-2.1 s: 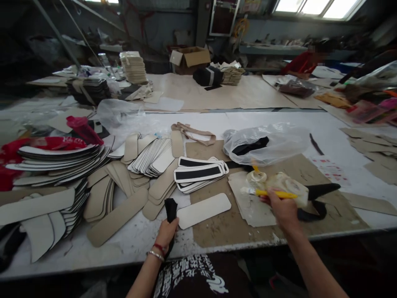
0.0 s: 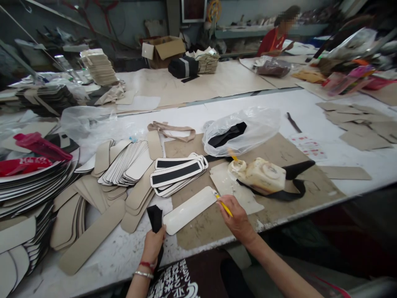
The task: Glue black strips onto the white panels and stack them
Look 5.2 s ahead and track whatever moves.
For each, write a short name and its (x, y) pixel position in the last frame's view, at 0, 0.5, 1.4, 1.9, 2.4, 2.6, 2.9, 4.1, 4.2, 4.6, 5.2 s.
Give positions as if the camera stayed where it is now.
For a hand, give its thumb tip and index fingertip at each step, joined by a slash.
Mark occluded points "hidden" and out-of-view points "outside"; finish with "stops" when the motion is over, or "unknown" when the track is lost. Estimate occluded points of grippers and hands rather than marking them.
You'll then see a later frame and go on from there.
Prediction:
yellow glue brush: (225, 207) (202, 218) (182, 228) (196, 215) (217, 206) (202, 203) (174, 217) (193, 216) (187, 213) (183, 211) (187, 211)
bunch of black strips: (155, 222) (158, 220) (159, 220) (157, 219) (151, 223) (146, 223) (144, 219) (151, 232) (152, 227) (154, 223) (157, 221)
black strip: hidden hidden hidden hidden hidden hidden hidden (199, 226) (194, 223) (188, 219) (189, 217)
left hand: (166, 224)/(164, 238) (168, 224)/(165, 236) (167, 223)/(164, 235) (168, 223)/(164, 233) (163, 224)/(162, 230) (155, 223)/(159, 224) (154, 215)/(161, 212) (164, 226)/(165, 228) (165, 225)/(167, 228) (167, 224)/(168, 229) (168, 221)/(170, 227)
right hand: (221, 204)/(216, 200) (200, 216)/(196, 213) (178, 229)/(175, 226) (192, 214)/(191, 214) (213, 201)/(212, 204) (196, 204)/(197, 211) (163, 223)/(167, 223) (189, 220)/(194, 224) (185, 218)/(190, 220) (181, 216)/(186, 216) (188, 215)/(191, 213)

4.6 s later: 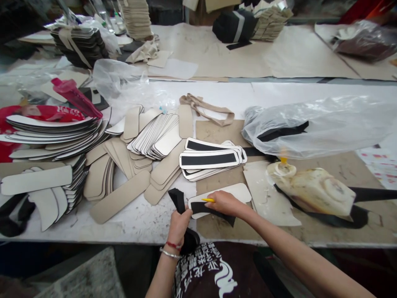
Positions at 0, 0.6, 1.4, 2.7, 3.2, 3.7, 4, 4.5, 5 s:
yellow glue brush: (209, 200) (215, 202) (240, 187) (249, 182) (258, 187) (265, 202) (259, 174) (255, 169) (222, 187)
bunch of black strips: (179, 204) (180, 202) (182, 200) (184, 198) (181, 198) (177, 196) (168, 163) (141, 150) (155, 171)
white panel: (220, 199) (220, 199) (220, 199) (220, 199) (219, 200) (220, 200) (213, 168) (210, 158) (210, 158)
black strip: (213, 209) (215, 209) (215, 199) (216, 200) (218, 200) (220, 200) (213, 169) (210, 158) (210, 158)
left hand: (192, 208)/(192, 214) (192, 205)/(192, 212) (194, 205)/(192, 215) (194, 205)/(192, 211) (194, 205)/(191, 213) (189, 198)/(189, 195) (181, 164)/(181, 172) (159, 150)/(156, 157) (162, 172)/(152, 166)
right hand: (208, 205)/(211, 206) (216, 207)/(218, 206) (238, 187)/(242, 187) (249, 183)/(253, 185) (248, 190)/(252, 195) (257, 188)/(254, 193) (250, 161)/(251, 168) (246, 166)/(246, 175) (215, 185)/(217, 194)

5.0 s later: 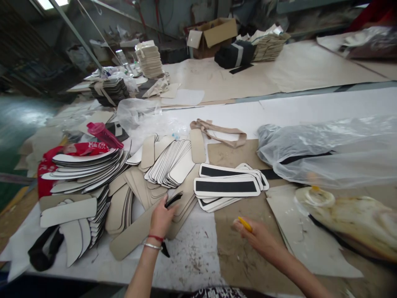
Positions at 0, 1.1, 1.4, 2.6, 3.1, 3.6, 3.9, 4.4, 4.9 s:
yellow glue brush: (246, 225) (238, 244) (246, 212) (270, 237) (270, 237) (270, 238) (270, 238) (276, 240) (285, 246)
bunch of black strips: (172, 202) (150, 199) (149, 243) (180, 244) (173, 173) (179, 173) (183, 176) (171, 169) (162, 248)
stack of beige-backed white panels: (185, 199) (158, 216) (178, 273) (231, 262) (242, 234) stops
stack of white panels: (181, 164) (181, 164) (181, 164) (181, 164) (181, 164) (186, 162) (189, 160) (188, 162) (206, 260)
left hand: (178, 204)/(168, 196) (153, 214)/(149, 220) (157, 267)/(152, 263) (191, 252)/(186, 249) (179, 177)/(168, 173) (182, 180)/(172, 172) (185, 180)/(176, 173) (183, 177)/(178, 179) (179, 276)/(176, 243)
right hand: (237, 223)/(241, 234) (230, 241)/(234, 252) (234, 216)/(231, 206) (264, 236)/(263, 234) unknown

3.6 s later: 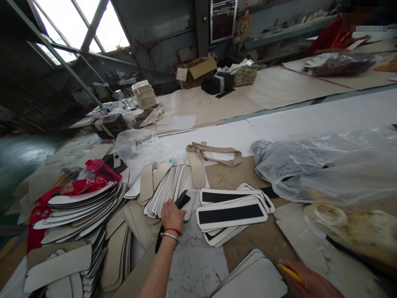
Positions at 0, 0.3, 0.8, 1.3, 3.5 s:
yellow glue brush: (291, 275) (291, 275) (297, 278) (308, 290) outside
bunch of black strips: (180, 203) (184, 206) (171, 201) outside outside
stack of white panels: (185, 190) (189, 187) (189, 192) outside outside
left hand: (184, 210)/(173, 203) (187, 211)/(177, 203) (183, 209)/(179, 210) outside outside/(204, 288)

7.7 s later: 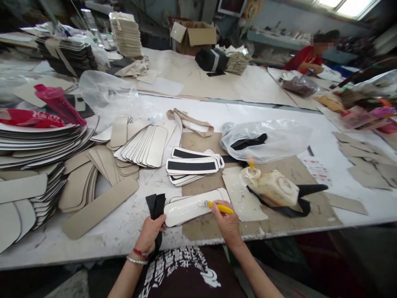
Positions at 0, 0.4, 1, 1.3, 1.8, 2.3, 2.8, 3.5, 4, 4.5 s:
yellow glue brush: (220, 208) (233, 208) (221, 223) (220, 212) (193, 206) (193, 210) (192, 211) (191, 213) (174, 211) (175, 210)
bunch of black strips: (156, 209) (157, 209) (157, 208) (156, 209) (168, 213) (171, 214) (177, 220) (157, 214) (155, 212) (159, 207)
black strip: hidden hidden hidden hidden hidden hidden (191, 212) (192, 221) (181, 216) (179, 214)
left hand: (168, 214)/(165, 223) (169, 214)/(166, 222) (168, 214)/(166, 218) (166, 214)/(172, 218) (181, 217)/(186, 233) (184, 221)/(190, 234) (187, 225)/(193, 231) (167, 218)/(166, 217) (167, 216)/(167, 221) (168, 214)/(169, 215)
right hand: (215, 206)/(213, 205) (229, 206)/(226, 202) (216, 221)/(212, 219) (211, 211)/(208, 215) (178, 215)/(185, 217) (183, 213)/(185, 219) unknown

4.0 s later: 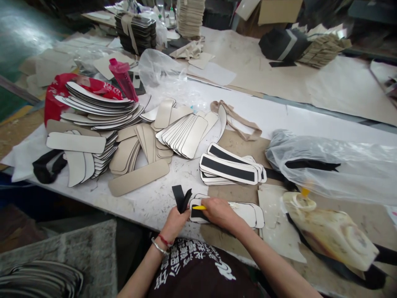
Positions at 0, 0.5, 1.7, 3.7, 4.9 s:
yellow glue brush: (199, 208) (199, 207) (247, 207) (283, 240) hidden
stack of white panels: (228, 212) (228, 212) (228, 212) (233, 219) (236, 220)
black strip: (205, 215) (203, 213) (217, 210) (231, 223) (234, 221)
left hand: (191, 210)/(191, 214) (193, 207)/(192, 208) (196, 206)/(192, 207) (198, 211)/(195, 199) (205, 212)/(201, 200)
right hand: (206, 209)/(205, 210) (205, 208)/(206, 209) (243, 208)/(248, 211) (269, 228)/(267, 233) unknown

